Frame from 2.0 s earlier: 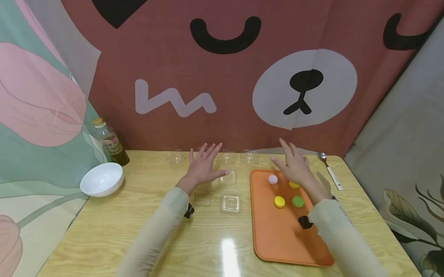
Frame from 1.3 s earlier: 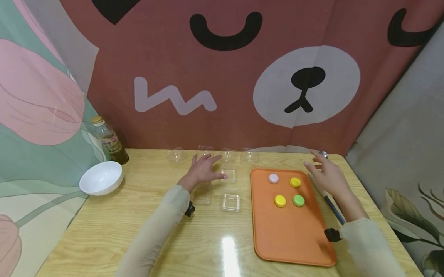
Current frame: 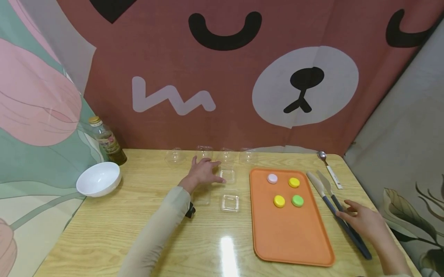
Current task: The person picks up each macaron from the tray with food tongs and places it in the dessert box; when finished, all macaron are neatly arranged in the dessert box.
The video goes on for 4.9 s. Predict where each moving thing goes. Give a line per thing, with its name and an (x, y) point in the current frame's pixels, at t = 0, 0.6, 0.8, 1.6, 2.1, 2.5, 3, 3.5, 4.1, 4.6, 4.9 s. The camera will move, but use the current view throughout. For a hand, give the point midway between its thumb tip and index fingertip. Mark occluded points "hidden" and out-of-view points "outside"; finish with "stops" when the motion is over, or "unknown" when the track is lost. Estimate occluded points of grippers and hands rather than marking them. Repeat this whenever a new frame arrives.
food tongs with blue handles: (333, 204) (333, 204) (332, 204) (335, 193) (327, 193) (310, 192) (303, 196) (302, 198) (299, 198) (298, 196) (297, 196)
right hand: (344, 206) (342, 215) (343, 214) (356, 208) (348, 209) (330, 206) (322, 209) stops

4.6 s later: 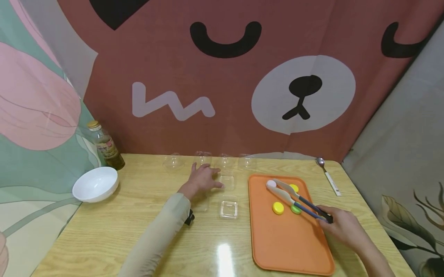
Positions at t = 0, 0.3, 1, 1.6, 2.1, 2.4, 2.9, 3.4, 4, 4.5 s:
food tongs with blue handles: (299, 202) (299, 201) (299, 199) (290, 190) (278, 183) (273, 181) (262, 181) (253, 184) stops
pale pink macaron: (271, 184) (271, 184) (272, 181) (263, 173) (250, 168) (246, 166) (236, 168) (227, 174) (226, 176) (226, 177)
right hand: (319, 215) (319, 215) (318, 212) (310, 202) (298, 194) (293, 192) (281, 191) (271, 191) stops

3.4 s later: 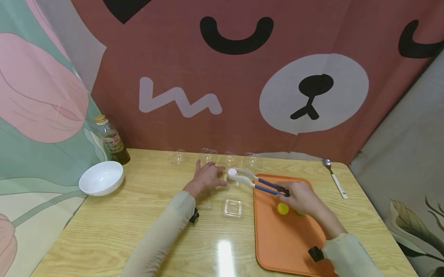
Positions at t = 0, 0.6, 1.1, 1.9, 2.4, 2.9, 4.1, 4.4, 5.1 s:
food tongs with blue handles: (258, 184) (257, 185) (257, 185) (258, 185) (271, 185) (286, 187) (328, 205) (330, 207) (329, 211)
right hand: (277, 191) (277, 192) (277, 191) (279, 193) (291, 195) (306, 199) (350, 220) (353, 223) (352, 226)

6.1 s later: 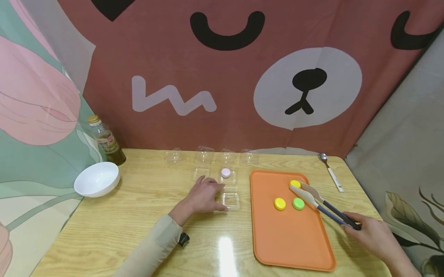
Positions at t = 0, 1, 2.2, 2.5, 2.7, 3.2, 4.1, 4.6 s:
food tongs with blue handles: (323, 206) (323, 202) (293, 198) (281, 200) (276, 202) (265, 207) stops
yellow macaron: (296, 184) (294, 180) (263, 178) (251, 182) (244, 186) (234, 193) (232, 196) (232, 199)
right hand: (346, 221) (345, 217) (316, 211) (303, 212) (297, 213) (286, 217) stops

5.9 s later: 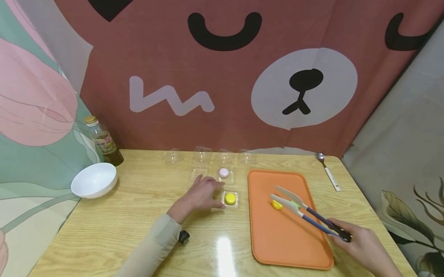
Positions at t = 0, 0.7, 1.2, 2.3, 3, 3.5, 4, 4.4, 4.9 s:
food tongs with blue handles: (307, 213) (307, 219) (306, 219) (306, 220) (305, 216) (299, 198) (278, 177) (256, 165) (231, 160)
yellow macaron: (277, 204) (277, 204) (277, 204) (278, 201) (278, 197) (272, 180) (252, 163) (230, 155) (207, 153)
left hand: (227, 195) (197, 168) stops
right hand: (331, 228) (330, 234) (328, 233) (327, 234) (327, 230) (322, 210) (301, 187) (276, 173) (251, 165)

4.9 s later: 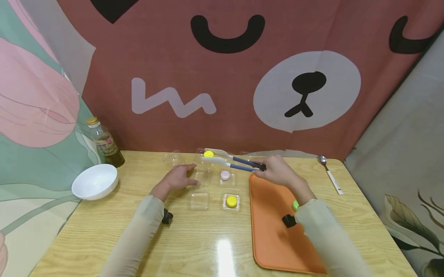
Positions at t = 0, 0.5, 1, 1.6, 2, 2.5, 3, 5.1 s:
food tongs with blue handles: (232, 162) (224, 170) (224, 175) (224, 176) (223, 175) (229, 173) (254, 172) hidden
yellow macaron: (209, 155) (202, 164) (203, 172) stops
left hand: (200, 173) (199, 173) (200, 173) (200, 173) (200, 173) (200, 173) (196, 173) (197, 198)
right hand: (252, 168) (242, 173) (241, 178) (241, 178) (241, 178) (248, 177) (274, 178) unknown

